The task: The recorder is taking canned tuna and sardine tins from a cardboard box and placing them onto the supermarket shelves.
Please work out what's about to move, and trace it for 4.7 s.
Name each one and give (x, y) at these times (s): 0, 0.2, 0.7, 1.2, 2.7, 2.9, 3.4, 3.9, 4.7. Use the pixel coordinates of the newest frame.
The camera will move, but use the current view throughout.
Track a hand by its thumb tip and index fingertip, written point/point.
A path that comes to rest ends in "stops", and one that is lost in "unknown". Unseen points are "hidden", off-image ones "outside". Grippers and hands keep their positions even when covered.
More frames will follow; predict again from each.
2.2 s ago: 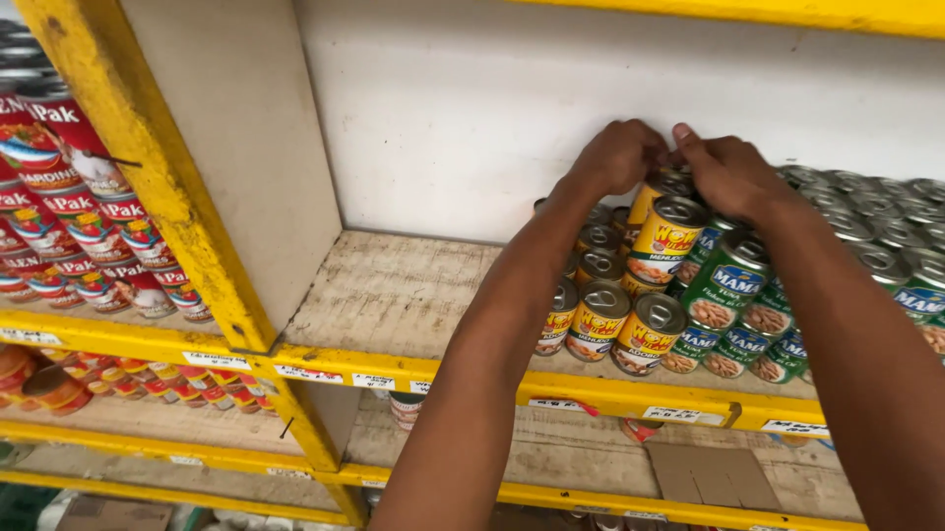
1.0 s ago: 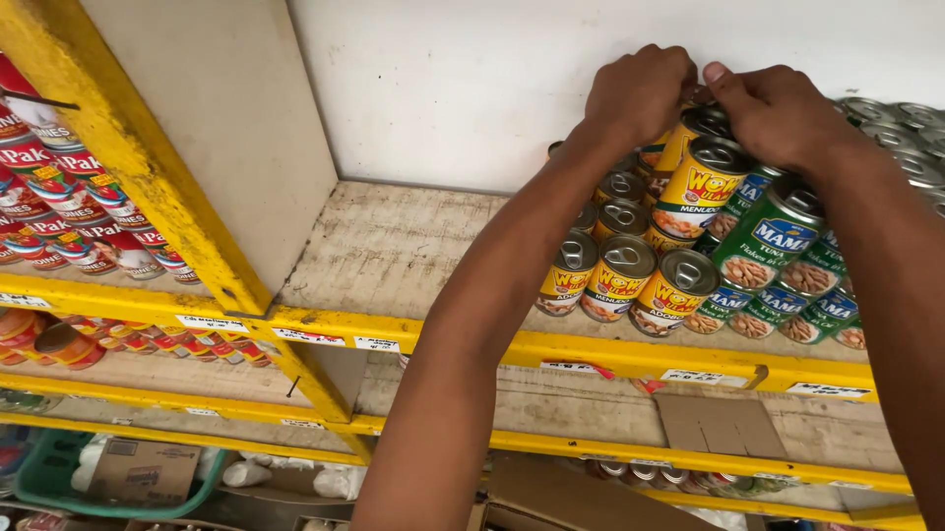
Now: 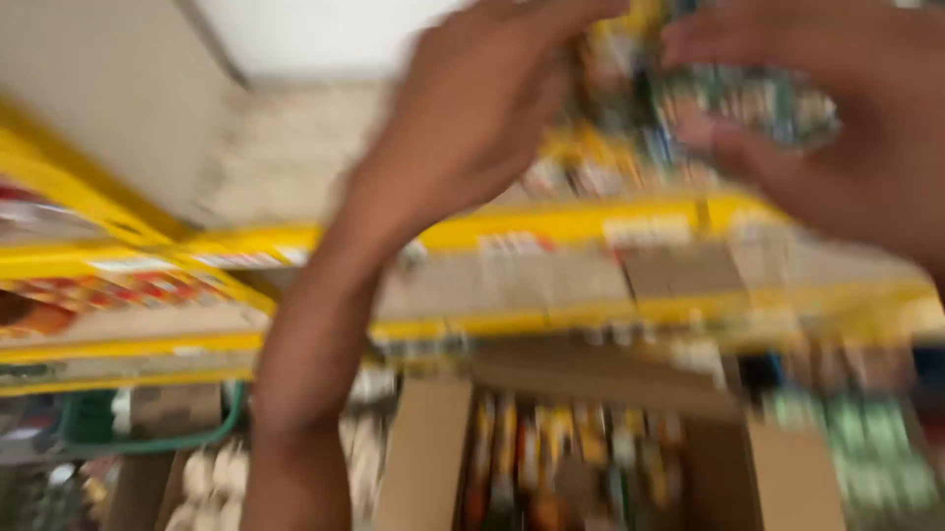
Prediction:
yellow Wow Ulam can: hidden (677, 461) (677, 461) (666, 481) (638, 299) (641, 101) outside outside outside
left hand: (541, 75)/outside (542, 352)/(612, 331) (537, 505)/(540, 500) (624, 513)/(618, 501) (604, 323)/(595, 262) (614, 184)/(599, 99) (615, 13)/outside (602, 11)/outside (611, 37)/outside
right hand: (688, 137)/(687, 58) (726, 435)/(711, 368) (653, 522)/(643, 512) (634, 487)/(644, 485) (627, 320)/(646, 274) (652, 178)/(675, 125) (638, 1)/outside (634, 30)/outside (632, 83)/(675, 23)

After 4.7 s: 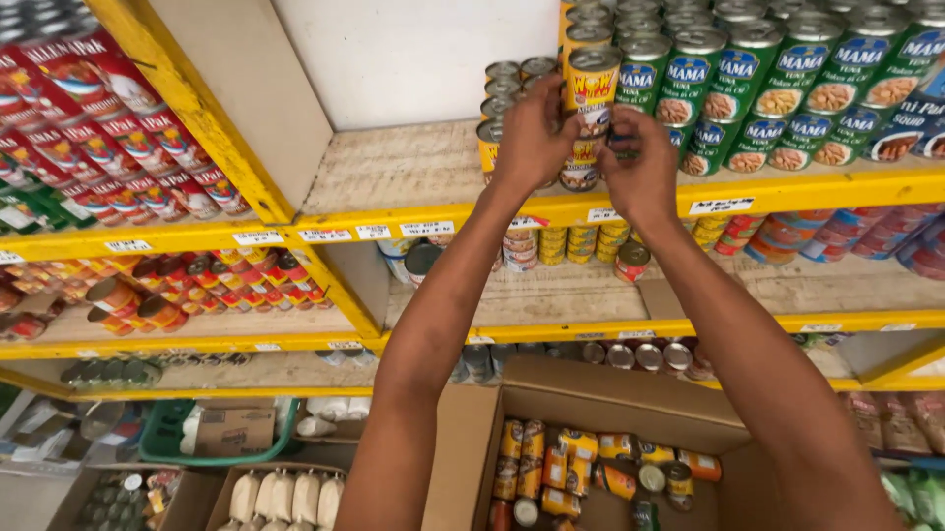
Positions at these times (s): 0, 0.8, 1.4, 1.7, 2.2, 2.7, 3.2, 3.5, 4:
yellow Wow Ulam can: (678, 484) (678, 484) (678, 484) (660, 458) (662, 481) (574, 426) (495, 234) (497, 31) outside
left hand: (579, 123)/(564, 84) (574, 510)/(575, 500) (621, 524)/(616, 513) outside/(636, 520) (648, 514)/(650, 506) (569, 432)/(567, 414) (519, 263)/(506, 206) (514, 64)/outside (542, 16)/outside
right hand: (599, 149)/(618, 114) outside (663, 495)/(671, 478) (648, 492)/(663, 469) (659, 516)/(652, 512) (586, 445)/(582, 415) (543, 265)/(544, 220) (532, 64)/(537, 11) outside

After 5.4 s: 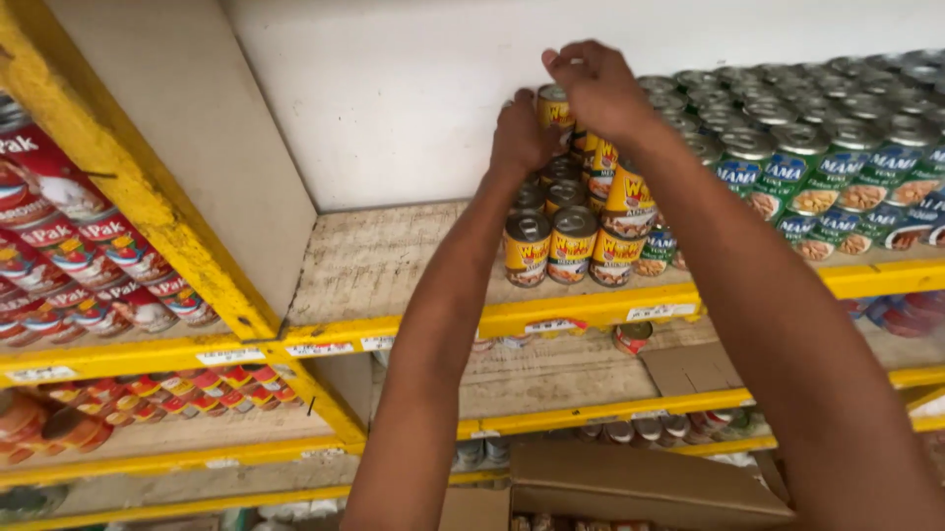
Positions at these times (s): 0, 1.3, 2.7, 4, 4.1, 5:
yellow Wow Ulam can: outside outside outside (550, 128) (546, 73) (557, 89)
left hand: (558, 131)/(530, 96) outside outside (538, 186)/(509, 135) (538, 124)/(508, 78) (561, 121)/(537, 87)
right hand: (548, 59)/(560, 60) outside outside (557, 198)/(570, 128) (549, 138)/(565, 71) (555, 46)/(569, 77)

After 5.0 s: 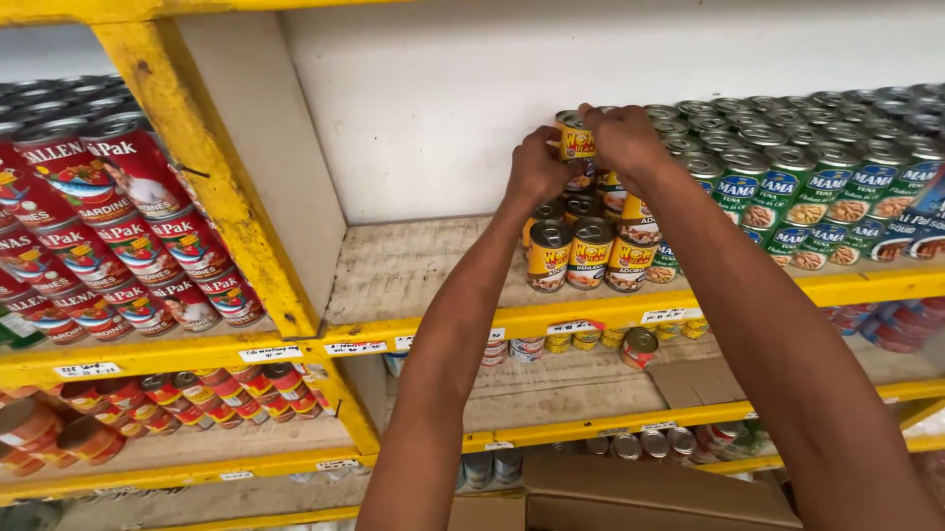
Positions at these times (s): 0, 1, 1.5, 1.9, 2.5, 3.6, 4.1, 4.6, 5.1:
yellow Wow Ulam can: hidden hidden hidden outside outside outside (608, 462) (562, 219) (574, 155)
left hand: (585, 168)/(562, 138) (589, 177)/(556, 138) (575, 493)/(570, 478) outside outside outside (598, 477)/(582, 447) (561, 250)/(532, 208) (577, 172)/(554, 139)
right hand: (583, 107)/(592, 131) (590, 106)/(594, 121) (664, 530)/(644, 501) outside outside outside (615, 497)/(623, 463) (592, 252)/(599, 223) (614, 123)/(587, 144)

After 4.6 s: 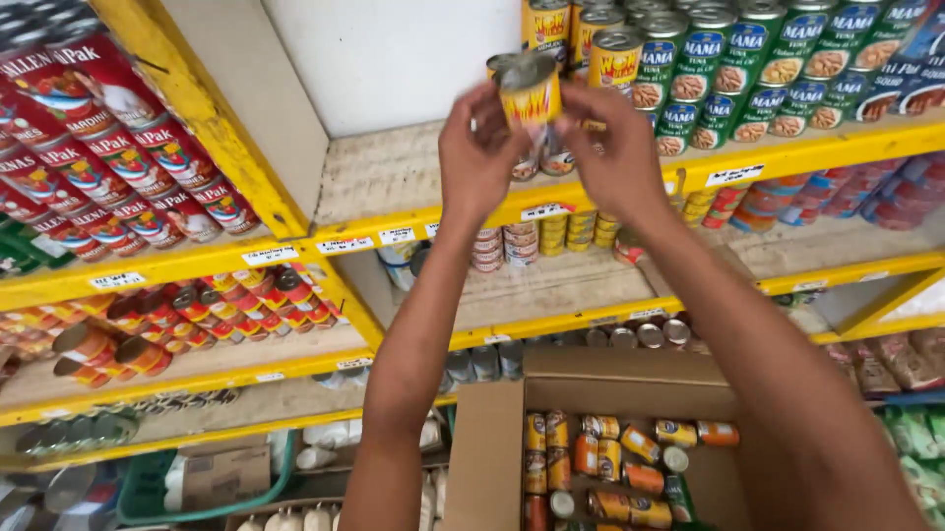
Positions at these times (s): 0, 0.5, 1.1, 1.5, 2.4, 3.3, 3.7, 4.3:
yellow Wow Ulam can: (530, 96) (546, 26) (548, 32) (548, 29) (546, 17) stops
yellow Wow Ulam can: (558, 468) (558, 468) (558, 468) (558, 468) (558, 468) (558, 468) (573, 439) (633, 482)
left hand: (530, 130)/(499, 87) (553, 47)/(527, 10) (558, 58)/(535, 23) (560, 62)/(532, 26) (549, 138)/(528, 105) (568, 491)/(559, 486) (582, 463)/(558, 464) (619, 508)/(628, 470)
right hand: (560, 127)/(567, 95) outside/(559, 10) outside/(551, 6) (555, 8)/(553, 8) (626, 238)/(604, 228) (637, 509)/(628, 502) (623, 506)/(617, 503) (640, 489)/(633, 493)

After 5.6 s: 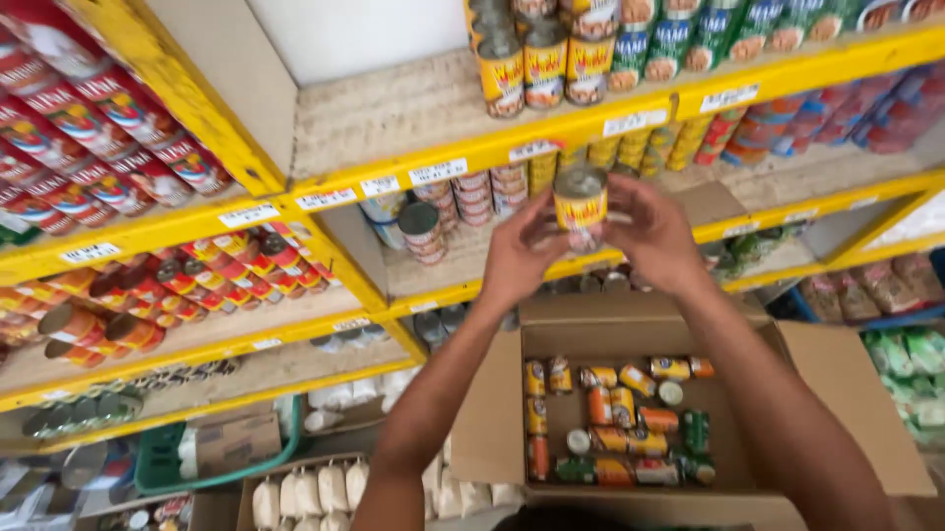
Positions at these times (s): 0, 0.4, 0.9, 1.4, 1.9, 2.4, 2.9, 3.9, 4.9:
yellow Wow Ulam can: (580, 205) (527, 14) outside outside outside hidden hidden hidden hidden
yellow Wow Ulam can: (608, 440) (608, 440) (608, 440) (608, 440) (608, 440) (608, 440) (608, 440) (608, 445) (568, 272)
left hand: (572, 236)/(554, 187) (533, 58)/outside (534, 25)/outside (539, 27)/outside (543, 26)/outside (533, 203)/(525, 183) (593, 419)/(593, 407) (600, 450)/(603, 434) (572, 296)/(550, 258)
right hand: (598, 229)/(604, 182) (542, 43)/outside outside (566, 1)/(554, 9) (570, 9)/(558, 15) (618, 222)/(601, 213) (664, 443)/(659, 443) (645, 465)/(633, 449) (576, 289)/(579, 256)

